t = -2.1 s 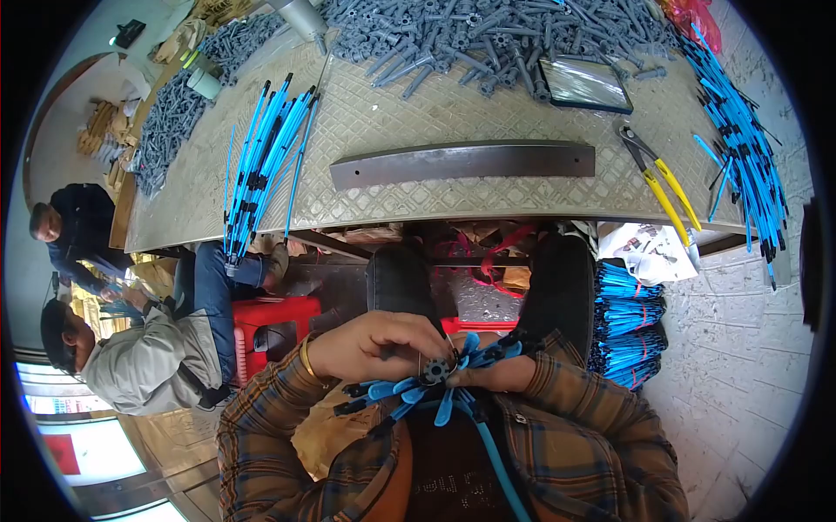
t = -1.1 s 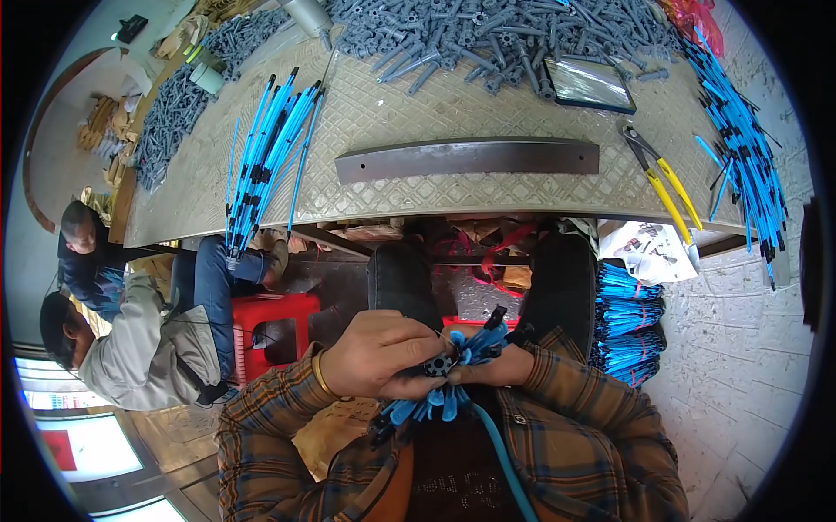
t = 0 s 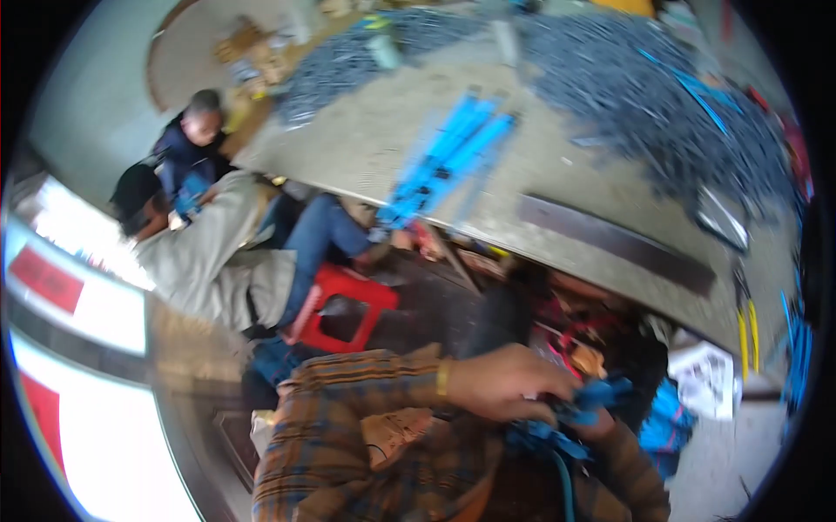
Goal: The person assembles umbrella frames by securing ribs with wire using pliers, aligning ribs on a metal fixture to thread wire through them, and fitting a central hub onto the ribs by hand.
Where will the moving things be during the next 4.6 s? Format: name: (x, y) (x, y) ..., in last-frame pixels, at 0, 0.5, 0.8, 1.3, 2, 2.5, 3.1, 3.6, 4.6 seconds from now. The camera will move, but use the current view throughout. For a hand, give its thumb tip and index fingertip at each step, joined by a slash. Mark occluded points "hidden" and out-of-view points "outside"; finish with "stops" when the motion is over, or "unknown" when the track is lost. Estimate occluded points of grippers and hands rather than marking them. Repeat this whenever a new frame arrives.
blue umbrella frame with gray hub: (570, 415) (563, 433) (557, 436) (552, 447) (567, 313) (532, 329) (569, 334) (558, 341) (558, 348)
left hand: (547, 423)/(565, 398) (541, 436)/(566, 396) (555, 427)/(586, 381) (563, 429)/(611, 395) (563, 360)/(563, 306) (537, 352)/(539, 315) (551, 368)/(562, 339) (556, 362)/(553, 341) (551, 368)/(549, 340)

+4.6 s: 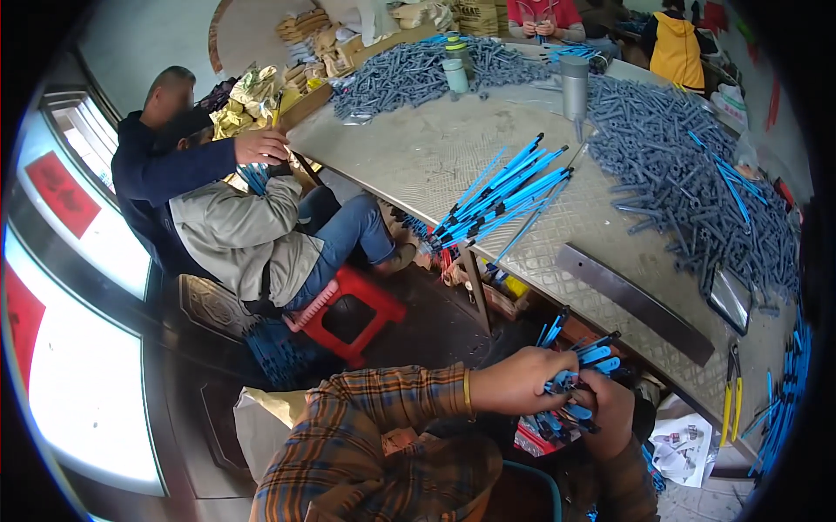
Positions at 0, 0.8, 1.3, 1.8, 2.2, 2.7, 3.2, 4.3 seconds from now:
blue umbrella frame with gray hub: (575, 384) (577, 375) (562, 376) (579, 371) (584, 372) (586, 372) (586, 382) (554, 359)
left hand: (564, 400)/(569, 375) (571, 395)/(571, 375) (564, 393)/(567, 371) (570, 394)/(570, 376) (572, 395)/(575, 376) (576, 396)/(580, 378) (577, 398)/(582, 378) (557, 388)/(551, 373)
right hand: (569, 395)/(579, 377) (585, 387)/(587, 383) (578, 378)/(581, 373) (582, 386)/(580, 381) (581, 392)/(585, 385) (586, 388)/(589, 390) (587, 395)/(588, 394) (738, 391)/(751, 375)

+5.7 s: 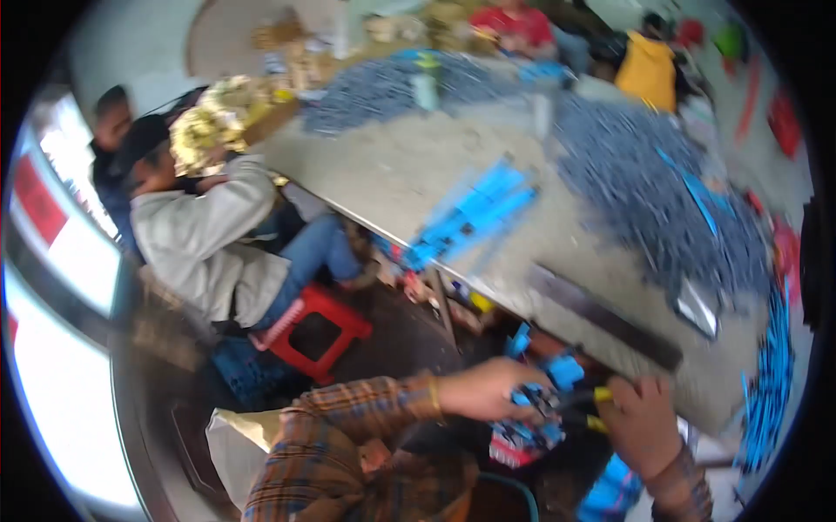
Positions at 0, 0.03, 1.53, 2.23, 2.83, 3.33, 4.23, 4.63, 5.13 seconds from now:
blue umbrella frame with gray hub: (539, 391) (542, 387) (558, 398) (555, 411) (510, 419) (511, 420) (493, 428) (501, 419) (494, 396)
yellow-handled pliers: (581, 406) (582, 406) (584, 435) (567, 460) (546, 459) (557, 456) (547, 459) (556, 448) (550, 437)
left hand: (525, 424)/(539, 395) (530, 423)/(545, 396) (537, 436)/(556, 410) (532, 447)/(552, 422) (513, 451)/(545, 422) (515, 453)/(549, 424) (500, 459)/(528, 439) (512, 451)/(530, 428) (513, 437)/(539, 407)
right hand: (606, 419)/(605, 410) (608, 421)/(609, 412) (575, 468)/(571, 442) (570, 477)/(560, 455) (551, 475)/(534, 484) (563, 471)/(552, 481) (549, 480)/(538, 485) (553, 473)/(560, 461) (546, 463)/(554, 450)

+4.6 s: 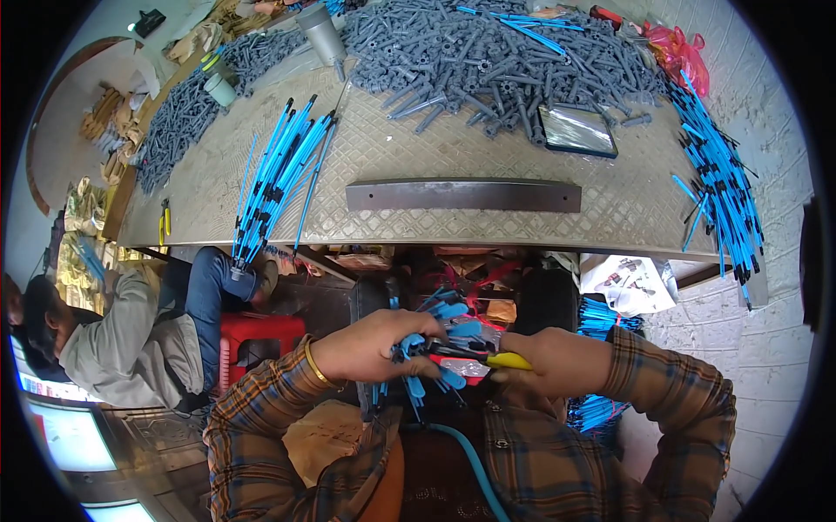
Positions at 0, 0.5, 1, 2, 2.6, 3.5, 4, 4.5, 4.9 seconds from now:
blue umbrella frame with gray hub: (425, 345) (401, 326) (449, 302) (317, 200) (292, 197) (300, 177) stops
yellow-handled pliers: (483, 355) (471, 344) (530, 323) (659, 206) stops
bunch of blue umbrella ribs: hidden hidden hidden hidden hidden hidden (745, 222) (595, 243) (602, 247)
left hand: (435, 379)/(443, 345) (422, 365)/(437, 321) (446, 342)/(453, 298) (305, 97)/(283, 78) (277, 192)/(281, 178) (252, 173)/(235, 142) (534, 198)/(543, 172) (573, 216)/(586, 187) (574, 185)/(570, 180)
right hand: (500, 381)/(505, 362) (486, 373)/(493, 354) (534, 349)/(538, 320) (520, 260)/(503, 223) (307, 228)/(291, 199) (728, 238)/(734, 238) (749, 229)/(754, 235) (640, 324)/(649, 312) (635, 317)/(629, 300)

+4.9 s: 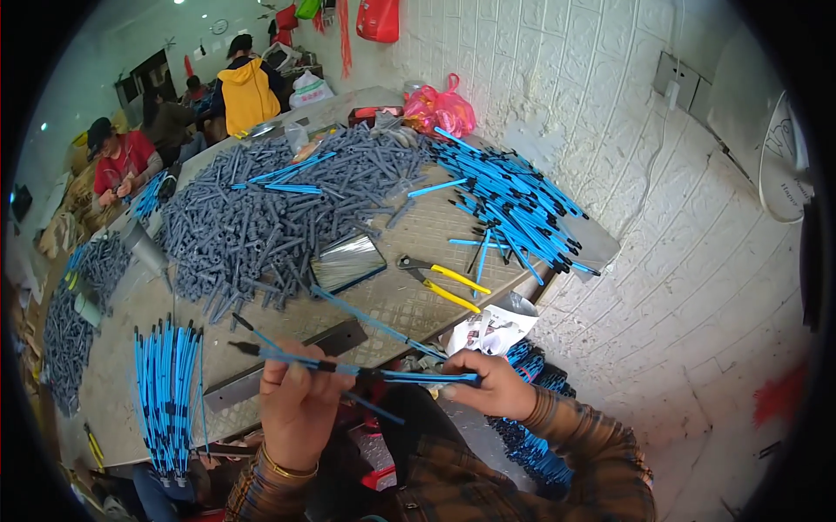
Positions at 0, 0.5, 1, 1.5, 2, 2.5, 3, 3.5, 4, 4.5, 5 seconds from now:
bunch of blue umbrella ribs: (366, 373) (326, 416) (303, 400) (310, 386) (297, 382) (304, 433) (258, 395) (259, 379) (251, 402) (297, 413) (255, 392)
left hand: (299, 361)/(300, 354) (304, 420)/(336, 418) (298, 394)/(312, 371) (285, 367)/(293, 350) (281, 376)/(283, 375) (310, 440)/(329, 438) (246, 376)/(254, 348) (255, 352)/(254, 347) (239, 400)/(254, 386) (315, 428)/(330, 411) (252, 380)/(254, 368)
right hand: (445, 391)/(439, 378) (534, 233)/(541, 233) (522, 222)/(532, 223) (447, 381)/(437, 391) (449, 321)/(440, 318) (453, 218)/(459, 214) (436, 308)/(435, 301) (406, 405)/(398, 404) (399, 361)/(387, 344) (479, 219)/(478, 212) (396, 393)/(385, 373)

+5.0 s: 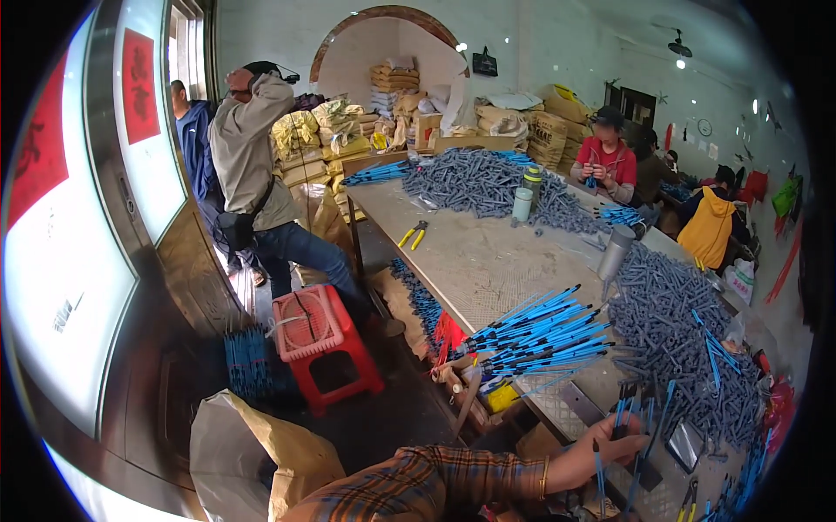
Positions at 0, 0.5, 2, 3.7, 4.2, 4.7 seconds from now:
bunch of blue umbrella ribs: (624, 437) (598, 459) (619, 471) (623, 497) (614, 495) (605, 481)
left hand: (640, 435)/(642, 430) (619, 437)/(617, 434) (619, 481)/(631, 480) (613, 521)/outside outside (595, 503)/(612, 507)

